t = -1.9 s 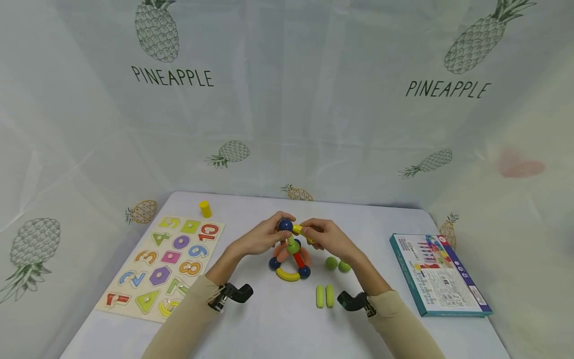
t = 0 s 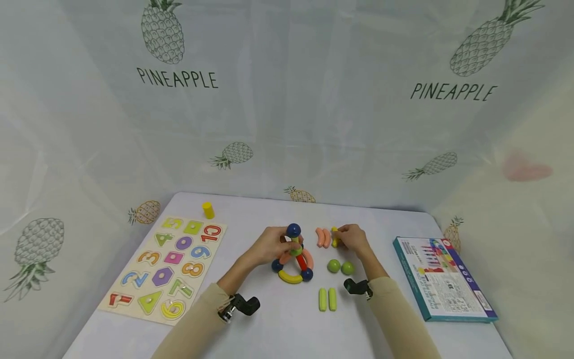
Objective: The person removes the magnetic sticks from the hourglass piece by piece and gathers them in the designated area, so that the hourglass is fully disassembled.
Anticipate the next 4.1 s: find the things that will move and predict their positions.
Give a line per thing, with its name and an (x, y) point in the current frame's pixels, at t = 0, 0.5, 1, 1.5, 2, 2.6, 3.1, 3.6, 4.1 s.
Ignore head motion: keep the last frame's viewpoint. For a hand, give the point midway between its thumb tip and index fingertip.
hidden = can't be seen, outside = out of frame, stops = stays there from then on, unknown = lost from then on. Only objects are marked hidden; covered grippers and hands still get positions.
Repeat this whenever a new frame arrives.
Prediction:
blue magnetic ball: (293, 230) (294, 230) (297, 228) (300, 228) (299, 229) (302, 221) (314, 237) (323, 258) (324, 262)
right hand: (338, 235) (337, 236) (337, 235) (316, 221) (297, 232) (300, 225) (313, 240) (324, 264) (324, 268)

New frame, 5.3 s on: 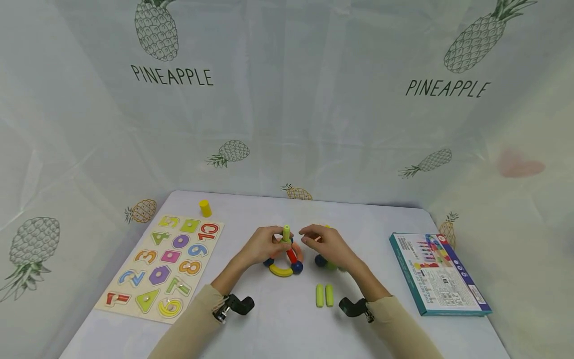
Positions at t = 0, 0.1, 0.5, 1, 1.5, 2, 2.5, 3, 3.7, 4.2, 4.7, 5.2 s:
green straight magnetic stick: (286, 233) (286, 233) (286, 232) (291, 237) (325, 280) (341, 296) (335, 294) stops
right hand: (302, 240) (295, 237) (283, 235) (290, 235) (323, 276) (338, 293) (333, 292) (333, 289) (287, 245) (280, 243) stops

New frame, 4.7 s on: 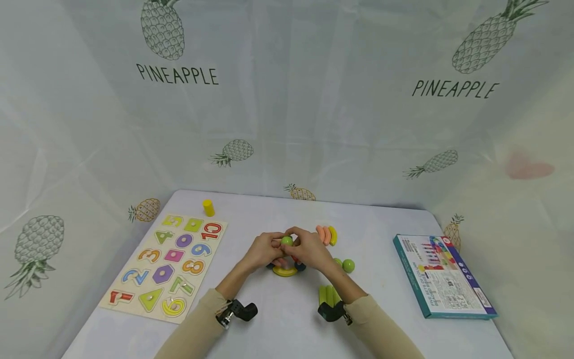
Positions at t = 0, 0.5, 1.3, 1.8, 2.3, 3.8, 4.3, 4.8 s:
green magnetic ball: (287, 241) (287, 242) (308, 246) (312, 257) (313, 259) hidden (309, 262) (309, 262)
red straight magnetic stick: hidden hidden (287, 251) (287, 251) (287, 251) (291, 243) (330, 238) (354, 292)
right hand: (284, 244) (283, 245) (308, 250) (312, 264) (313, 263) (293, 250) (329, 243) (354, 290)

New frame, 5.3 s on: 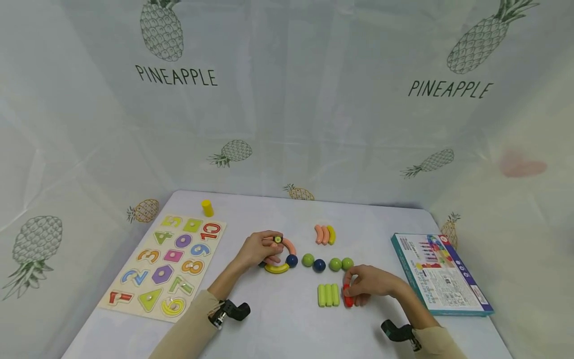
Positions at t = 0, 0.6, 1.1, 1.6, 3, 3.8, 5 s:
pink straight magnetic stick: hidden hidden hidden (273, 245) (274, 251) (316, 247) (348, 291)
green straight magnetic stick: (278, 240) (278, 240) (276, 235) (274, 232) (266, 235) (263, 238) (262, 239)
blue magnetic ball: (262, 264) (262, 264) (267, 262) (268, 260) (271, 267) stops
blue magnetic ball: (291, 260) (291, 260) (296, 253) hidden hidden (282, 240) (282, 240)
yellow curved magnetic stick: (277, 269) (277, 269) (283, 265) (280, 264) hidden (286, 255) (286, 255)
pink curved magnetic stick: (290, 245) (290, 245) (291, 240) hidden hidden (271, 238) (271, 238)
left hand: (283, 245) (283, 245) (282, 239) (274, 233) (271, 239) (265, 241) (261, 246)
right hand: (348, 295) (344, 290) (312, 270) (273, 249) (273, 257) (316, 249) (351, 290)

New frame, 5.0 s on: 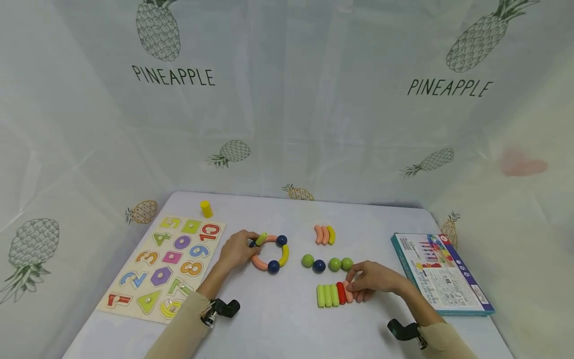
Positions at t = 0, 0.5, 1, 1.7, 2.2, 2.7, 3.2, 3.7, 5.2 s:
green straight magnetic stick: (261, 239) (262, 241) (262, 241) (262, 241) (265, 241) (309, 247) (355, 281) (357, 290) (352, 293)
right hand: (351, 291) (344, 278) (281, 254) (262, 243) (265, 245) (308, 247) (355, 280) (358, 292) (350, 289)

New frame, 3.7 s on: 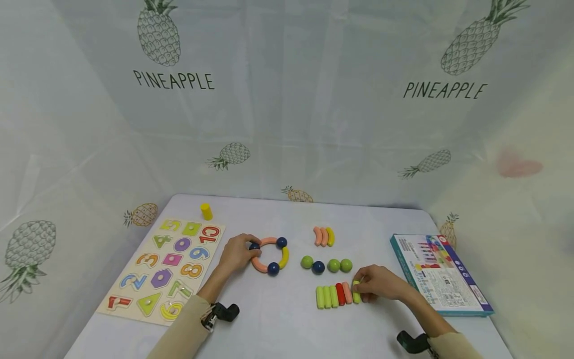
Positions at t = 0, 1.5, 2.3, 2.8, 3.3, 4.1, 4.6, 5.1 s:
left hand: (260, 251) (259, 251) (271, 272) (269, 274) stops
right hand: (356, 293) (349, 290) (281, 270) (276, 272) (279, 271) (270, 276) (270, 277) (281, 269)

